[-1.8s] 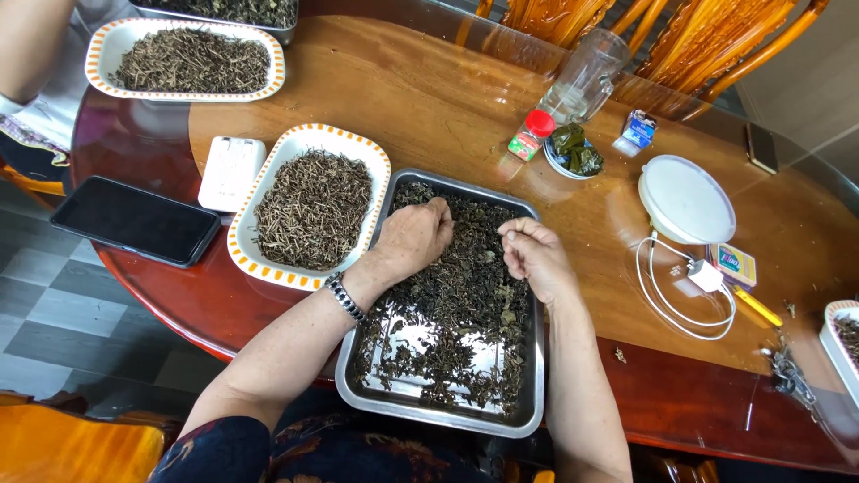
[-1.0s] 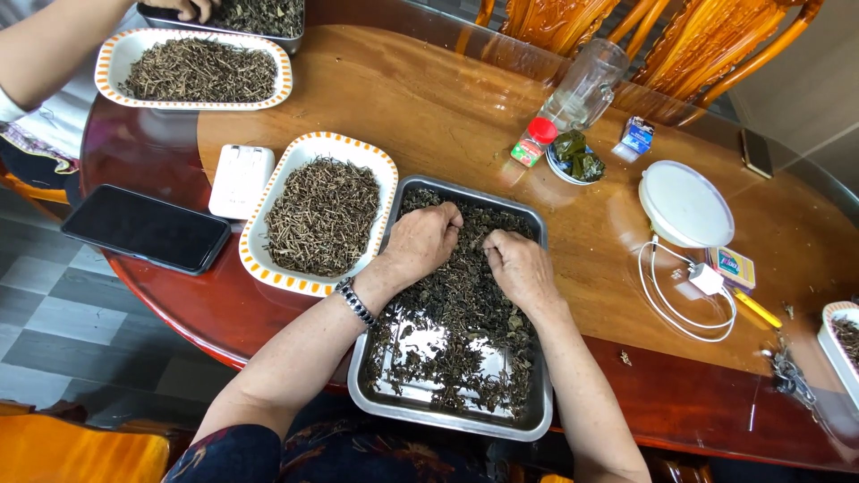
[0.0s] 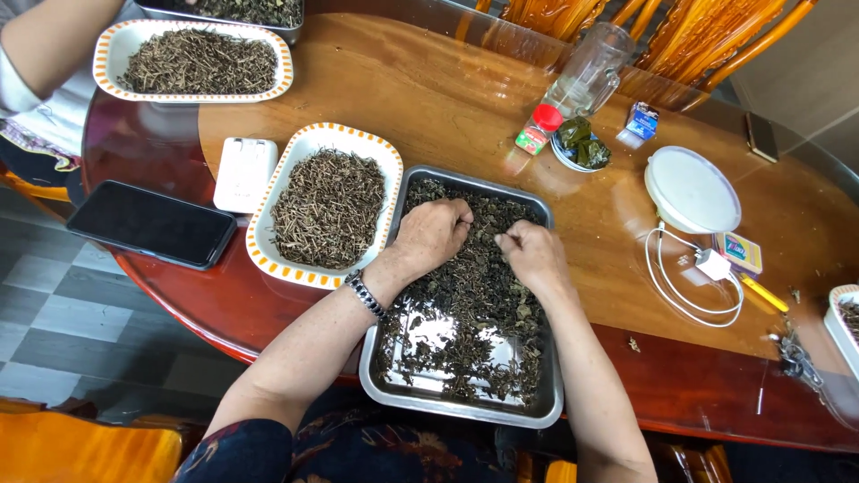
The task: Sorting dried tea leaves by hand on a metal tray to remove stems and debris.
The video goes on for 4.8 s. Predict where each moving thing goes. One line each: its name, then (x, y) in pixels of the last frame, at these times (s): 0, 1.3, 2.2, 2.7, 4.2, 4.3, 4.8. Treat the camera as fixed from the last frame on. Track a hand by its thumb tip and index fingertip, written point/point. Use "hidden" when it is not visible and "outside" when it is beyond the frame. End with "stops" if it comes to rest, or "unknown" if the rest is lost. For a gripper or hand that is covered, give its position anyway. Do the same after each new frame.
small dried tea sprig: hidden (490, 302) (510, 271) (501, 273) hidden hidden hidden
left hand: (464, 225)/(467, 225) (466, 231)/(468, 231) (507, 272)/(517, 264) (507, 267)/(513, 259) (477, 233)/(482, 225) (472, 238)/(478, 232) (469, 252)/(469, 246)
right hand: (497, 241)/(499, 242) (490, 312)/(489, 302) (508, 276)/(508, 275) (502, 283)/(502, 278) (519, 262)/(514, 248) (524, 249)/(519, 237) (509, 246)/(506, 239)

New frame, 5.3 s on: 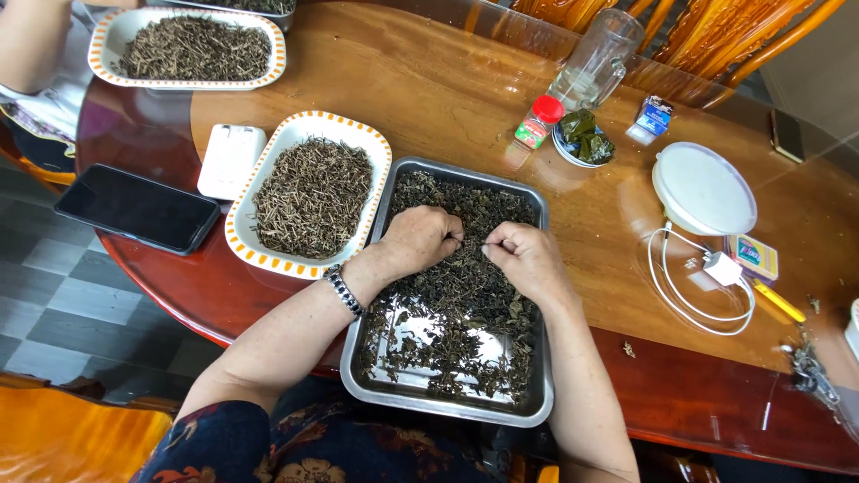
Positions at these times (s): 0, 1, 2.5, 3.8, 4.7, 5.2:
left hand: (457, 241)/(457, 241) (465, 210)/(468, 203) (452, 314)/(459, 303) (469, 215)/(469, 220) (461, 206)/(466, 202) (464, 221)/(469, 216)
right hand: (488, 251)/(484, 244) (492, 251)/(488, 240) (507, 238)/(505, 246) (488, 245)/(491, 247) (497, 266)/(497, 263) (513, 238)/(510, 258)

